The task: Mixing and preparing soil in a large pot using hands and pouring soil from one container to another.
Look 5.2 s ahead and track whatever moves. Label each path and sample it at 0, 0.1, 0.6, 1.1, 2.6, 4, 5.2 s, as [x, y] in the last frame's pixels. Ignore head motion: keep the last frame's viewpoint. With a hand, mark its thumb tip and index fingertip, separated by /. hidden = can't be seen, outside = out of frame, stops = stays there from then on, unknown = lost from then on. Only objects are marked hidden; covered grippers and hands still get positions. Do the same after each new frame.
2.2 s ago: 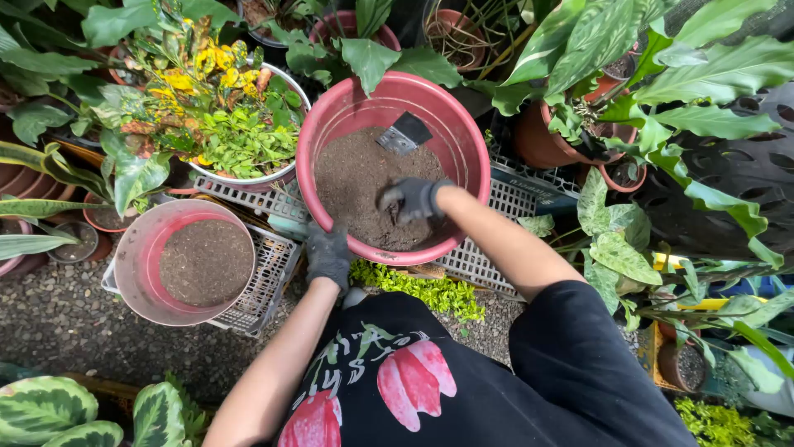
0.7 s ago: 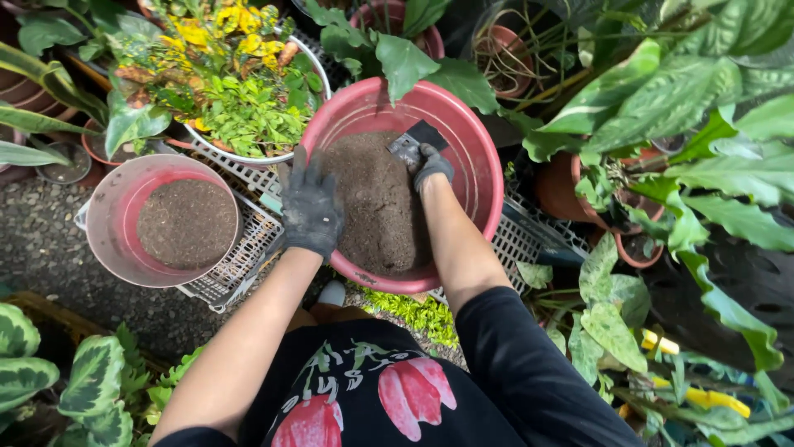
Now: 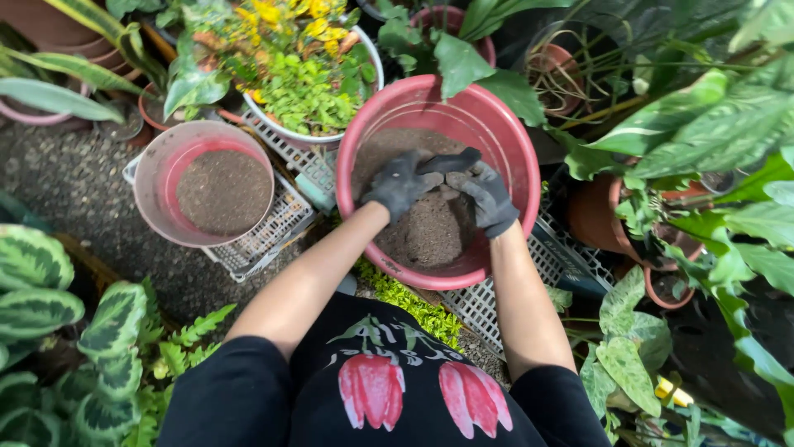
small black plastic seedling bag: [447, 166] [442, 166] [325, 62] [309, 71] [339, 69] hidden hidden
tall faded pink and red bucket: [205, 184] [205, 184] [205, 184] [205, 184] [201, 175] [342, 84] [374, 83]
left hand: [443, 179]/[417, 155] [438, 178]/[430, 170] [325, 77]/[310, 54] [313, 84]/[306, 41] [128, 110]/[128, 111] outside unknown
right hand: [452, 179]/[449, 162] [449, 181]/[447, 167] [408, 241]/[393, 185] [402, 197]/[402, 164] [223, 268]/[224, 258] [359, 161]/[374, 159] [424, 190]/[425, 180]

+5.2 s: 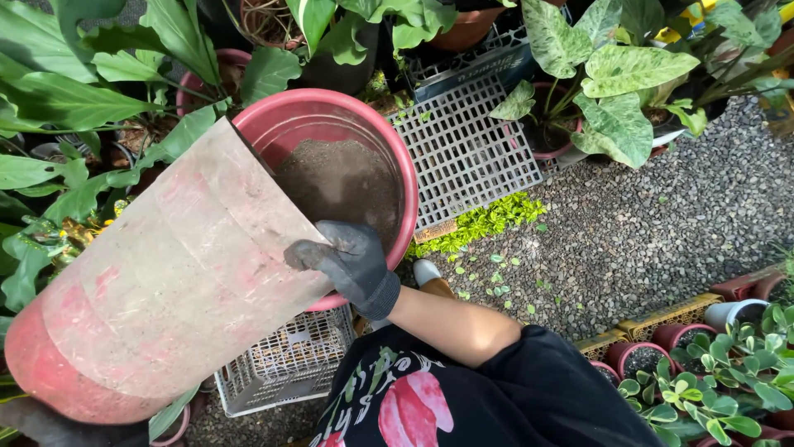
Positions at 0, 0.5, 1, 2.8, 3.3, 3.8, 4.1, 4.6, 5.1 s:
tall faded pink and red bucket: [174, 279] [170, 274] [179, 263] [155, 263] [116, 297] [168, 305] [179, 309] [137, 430] [230, 416]
right hand: [302, 256]/[296, 248] [321, 245]/[310, 239] [336, 231]/[326, 223] [336, 219]/[321, 218] [268, 263]/[260, 257] [211, 395]/[244, 356] outside/[226, 423] outside outside/[291, 443]

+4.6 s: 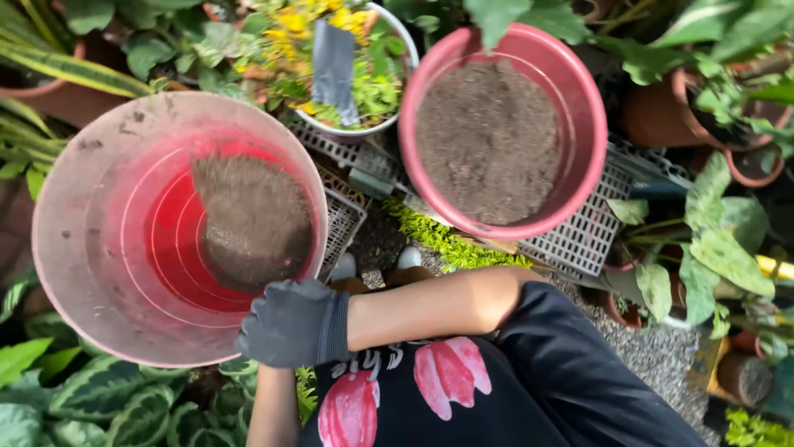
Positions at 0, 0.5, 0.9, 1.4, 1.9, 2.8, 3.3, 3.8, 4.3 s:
tall faded pink and red bucket: [181, 230] [233, 279] [246, 264] [288, 256] [296, 236] stops
left hand: [190, 408]/[218, 375] [273, 332]/[295, 308] [301, 319]/[314, 310] [318, 316]/[313, 315] [404, 216]/[404, 187] [434, 187]/[440, 154] [427, 167]/[430, 143] [431, 164]/[425, 136] [444, 145]/[429, 135]
right hand: [256, 348]/[258, 342] [278, 352]/[281, 344] [291, 322]/[292, 316] [336, 288]/[330, 284] [472, 232]/[444, 194] [485, 208]/[500, 152] [502, 159]/[482, 125] [484, 165]/[489, 140] [502, 169]/[516, 156]

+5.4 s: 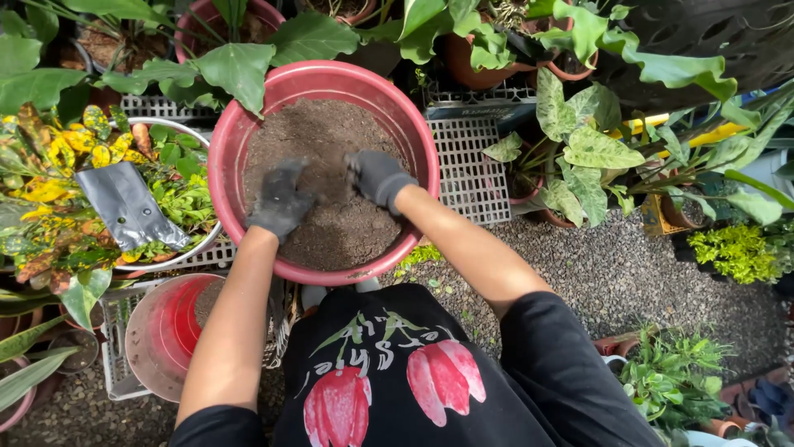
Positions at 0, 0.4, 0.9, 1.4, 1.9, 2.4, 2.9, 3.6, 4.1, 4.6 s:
left hand: [318, 191]/[309, 160] [322, 184]/[307, 153] [302, 130]/[279, 109] [312, 209]/[304, 179] [319, 205]/[297, 167] [302, 214]/[290, 181] [309, 220]/[288, 179] [333, 126]/[319, 108] [341, 152]/[362, 135] [342, 223]/[356, 181]
right hand: [354, 176]/[346, 168] [338, 139]/[342, 136] [323, 137]/[327, 111] [328, 137]/[328, 118] [322, 146]/[317, 128] [311, 139]/[295, 122] [295, 157]/[293, 147] [389, 140]/[394, 127] [369, 156]/[367, 127] [391, 218]/[365, 163]

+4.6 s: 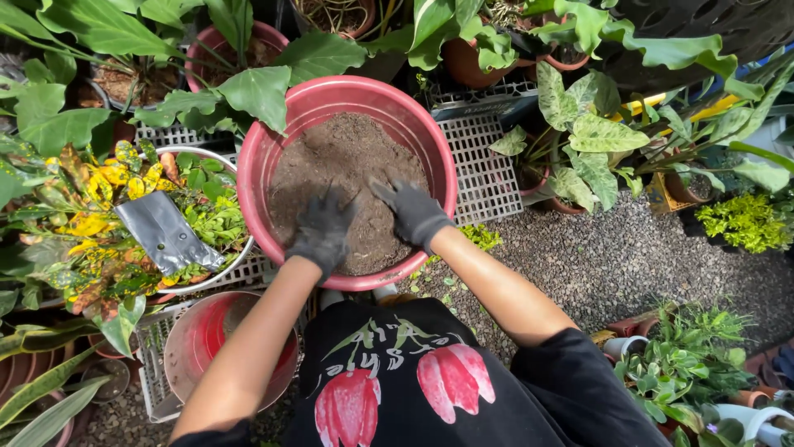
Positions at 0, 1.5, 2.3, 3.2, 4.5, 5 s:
left hand: [350, 238]/[360, 195] [339, 224]/[325, 212] [352, 218]/[351, 181] [352, 218]/[358, 176] [320, 213]/[316, 181] [334, 194]/[332, 157]
right hand: [399, 228]/[366, 176] [367, 224]/[358, 193] [441, 88]/[439, 85] [430, 149]/[429, 151] [363, 227]/[343, 166] [377, 192]/[367, 159]

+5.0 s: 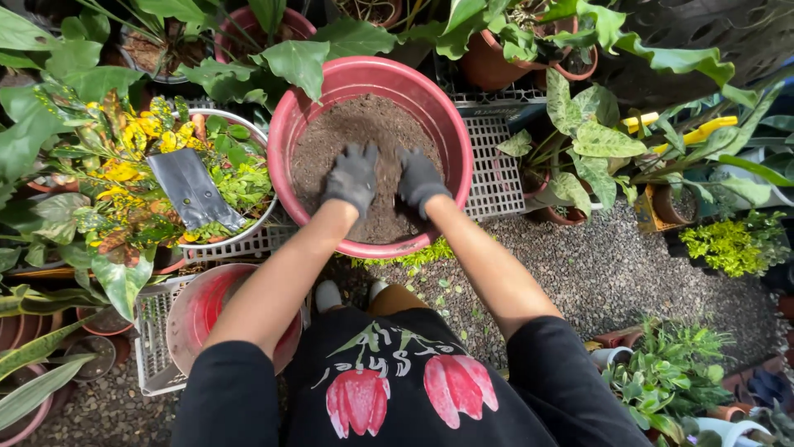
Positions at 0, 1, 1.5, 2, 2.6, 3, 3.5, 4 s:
left hand: [365, 180]/[368, 143] [329, 204]/[310, 167] [333, 215]/[317, 176] [334, 209]/[331, 184] [340, 217]/[338, 193] [317, 196]/[316, 177] [241, 202]/[239, 180] [283, 208]/[282, 192]
right hand: [405, 184]/[399, 151] [401, 193]/[398, 150] [363, 215]/[356, 213] [396, 151]/[396, 145] [388, 215]/[381, 208] [379, 217]/[370, 209] [278, 288]/[268, 283] [313, 236]/[303, 231]

